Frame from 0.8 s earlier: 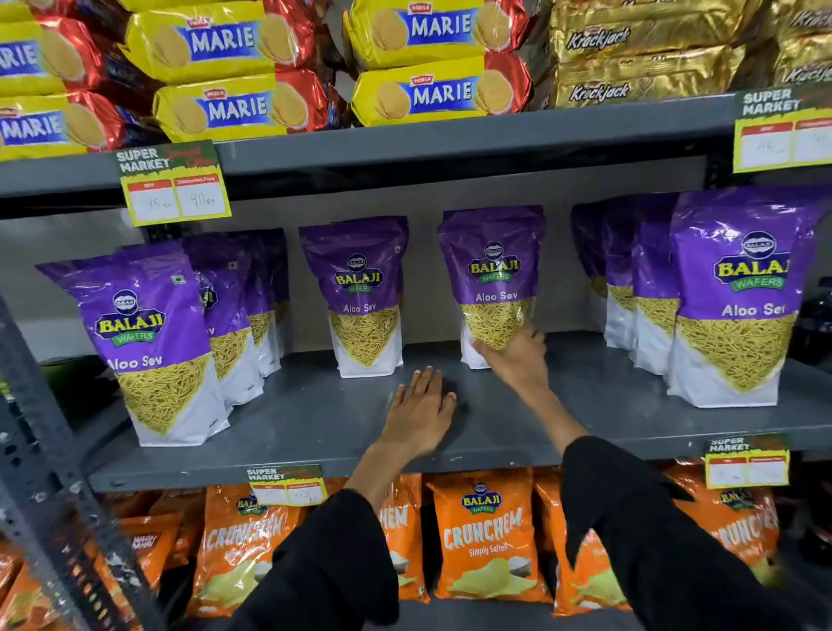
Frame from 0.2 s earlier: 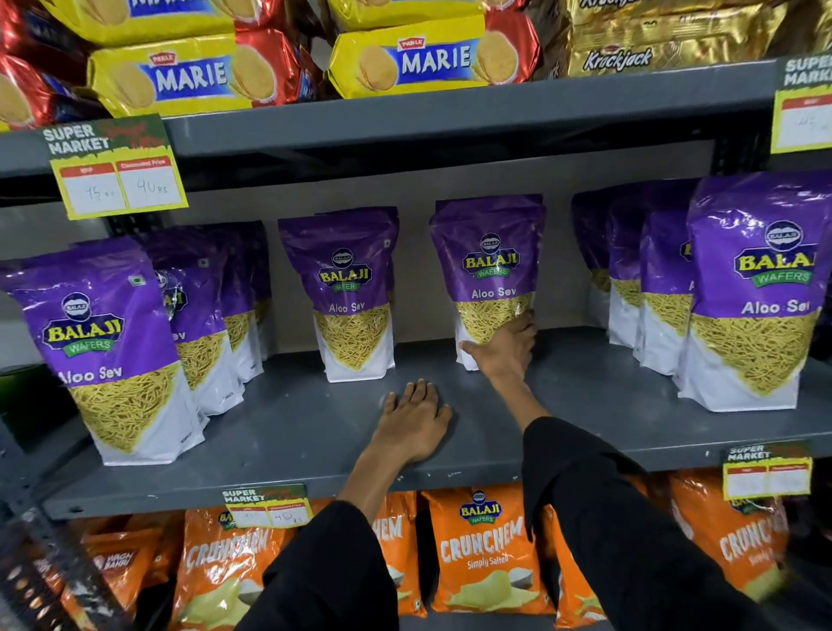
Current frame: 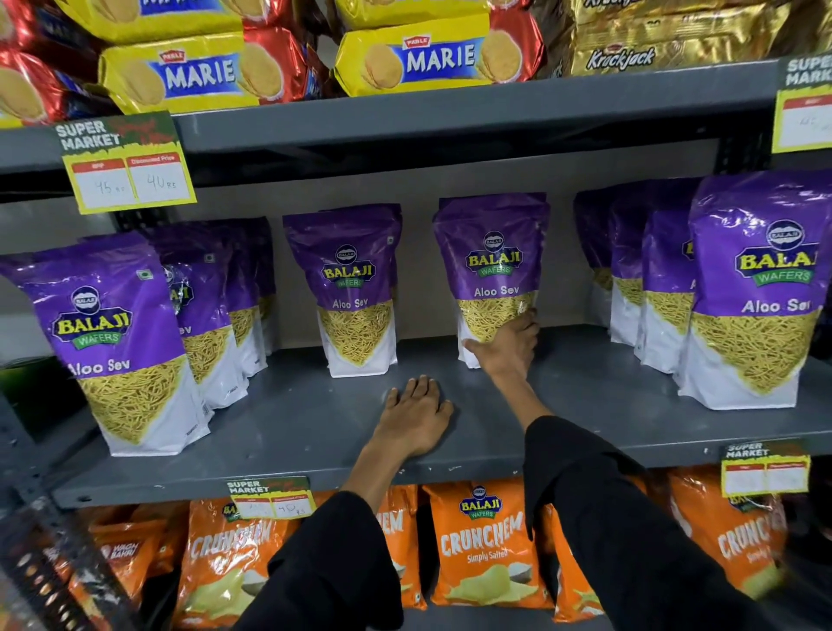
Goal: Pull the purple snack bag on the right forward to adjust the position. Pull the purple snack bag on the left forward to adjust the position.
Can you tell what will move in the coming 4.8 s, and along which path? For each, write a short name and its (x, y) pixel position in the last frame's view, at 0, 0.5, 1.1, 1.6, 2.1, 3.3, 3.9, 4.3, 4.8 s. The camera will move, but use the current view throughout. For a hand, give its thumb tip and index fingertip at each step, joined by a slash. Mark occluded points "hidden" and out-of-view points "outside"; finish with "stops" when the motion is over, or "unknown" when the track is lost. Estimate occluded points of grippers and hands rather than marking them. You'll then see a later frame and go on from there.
purple Balaji Aloo Sev bag: (493, 280) (502, 288) (525, 306) (537, 317) (536, 316) (526, 304) stops
left hand: (446, 399)/(433, 378) (447, 400)/(433, 380) (446, 400)/(431, 378) (448, 403)/(433, 381) (448, 413)/(428, 402) (445, 411)/(429, 388) (446, 411)/(428, 389) (447, 412)/(428, 389) (433, 405)/(422, 387)
right hand: (461, 346)/(536, 316) (465, 363)/(547, 329) (478, 391)/(573, 351) (490, 405)/(588, 361) (495, 410)/(590, 365) (487, 387)/(571, 352) (489, 389)/(573, 353) (488, 389)/(576, 353) (475, 425)/(494, 394)

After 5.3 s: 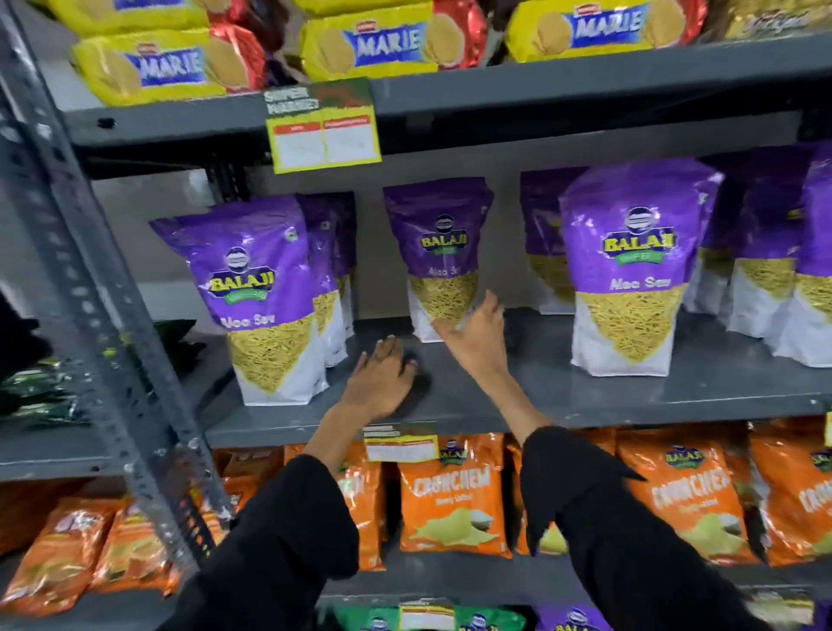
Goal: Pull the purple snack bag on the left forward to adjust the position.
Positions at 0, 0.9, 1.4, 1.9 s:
purple Balaji Aloo Sev bag: (441, 260) (445, 263) (446, 277) (447, 282)
left hand: (410, 362)/(400, 340) (391, 378)/(384, 359) stops
right hand: (433, 325)/(485, 297) (410, 333)/(483, 306) (408, 354)/(491, 319) (408, 364)/(494, 328)

